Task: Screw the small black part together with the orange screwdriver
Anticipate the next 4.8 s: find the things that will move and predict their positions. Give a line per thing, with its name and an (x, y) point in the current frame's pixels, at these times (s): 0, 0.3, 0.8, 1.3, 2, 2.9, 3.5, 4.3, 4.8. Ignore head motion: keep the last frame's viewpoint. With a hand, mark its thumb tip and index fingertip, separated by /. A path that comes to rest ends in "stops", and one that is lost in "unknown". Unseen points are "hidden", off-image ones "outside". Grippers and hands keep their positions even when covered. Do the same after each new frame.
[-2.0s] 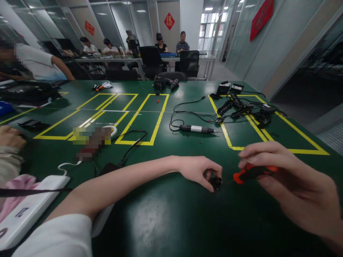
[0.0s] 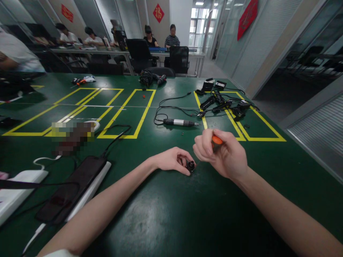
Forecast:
orange and black screwdriver: (215, 144) (212, 145) (215, 144) (211, 149) (214, 144) (210, 152) (216, 147) (216, 144) (216, 149)
left hand: (192, 178)/(195, 167) (194, 176)/(195, 166) (191, 172)/(195, 164) stops
right hand: (214, 129)/(212, 152) (210, 132)/(210, 149) (210, 127)/(211, 152) (210, 128)/(209, 149) (215, 119)/(208, 145) (212, 130)/(208, 149) (220, 120)/(210, 143) (220, 121)/(211, 143) (220, 129)/(210, 145)

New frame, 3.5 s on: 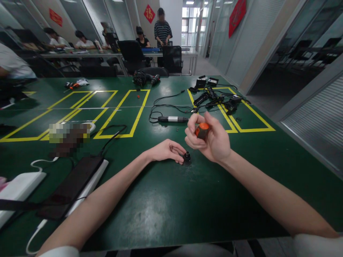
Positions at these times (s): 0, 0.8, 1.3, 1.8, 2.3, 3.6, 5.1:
right hand: (202, 107)/(197, 131) (202, 109)/(197, 130) (202, 115)/(197, 132) (200, 119)/(195, 130) (197, 117)/(196, 136) (197, 115)/(198, 136) (200, 112)/(194, 134)

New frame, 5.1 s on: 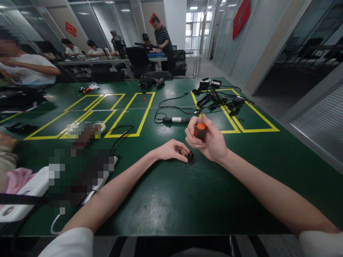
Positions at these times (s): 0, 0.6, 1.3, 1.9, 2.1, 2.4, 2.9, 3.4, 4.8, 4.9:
orange and black screwdriver: (200, 133) (200, 134) (201, 139) (201, 143) (202, 139) (199, 138) (199, 136) (200, 136) stops
left hand: (188, 164)/(191, 156) (188, 168)/(195, 154) (197, 168)/(189, 157) (196, 169)/(186, 163) (196, 168)/(185, 161) (196, 169)/(189, 156) (196, 169)/(187, 159) (195, 166)/(188, 157) (186, 162)/(191, 159) (186, 161)/(192, 160)
right hand: (200, 113)/(196, 133) (198, 119)/(198, 131) (187, 135)/(196, 140) (190, 150)/(199, 148) (194, 148)/(198, 146) (190, 147)/(198, 146) (196, 150)/(192, 142) (194, 149)/(194, 145) (195, 153)/(194, 148) (195, 153)/(195, 148)

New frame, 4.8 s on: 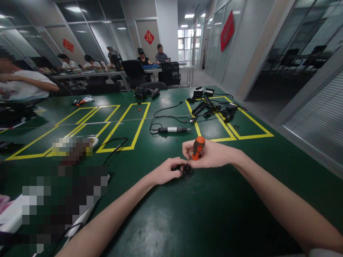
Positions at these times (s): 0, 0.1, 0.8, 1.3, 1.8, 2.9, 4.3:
orange and black screwdriver: (198, 151) (198, 149) (193, 147) (194, 150) (191, 149) (201, 145) (202, 149)
left hand: (183, 175)/(189, 171) (184, 174)/(190, 172) (186, 185)/(190, 172) (185, 182)/(189, 176) (186, 171)/(190, 170) (189, 174)/(187, 164) (187, 172)/(187, 166)
right hand: (192, 166)/(191, 161) (192, 165)/(192, 161) (187, 164)/(188, 158) (186, 164)/(185, 160) (186, 165)/(187, 162) (185, 158)/(197, 156) (194, 169)/(193, 164)

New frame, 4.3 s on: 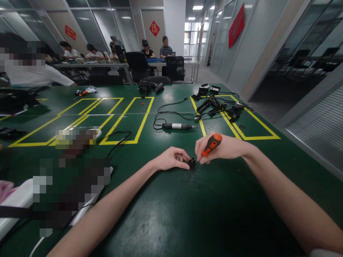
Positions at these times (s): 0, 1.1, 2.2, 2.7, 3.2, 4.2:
orange and black screwdriver: (210, 147) (202, 143) (208, 144) (206, 154) (212, 150) (211, 149)
right hand: (201, 167)/(199, 162) (199, 162)/(195, 155) (202, 156)/(200, 160) (197, 165)/(199, 162) (198, 163)/(201, 163) (200, 162)/(202, 159)

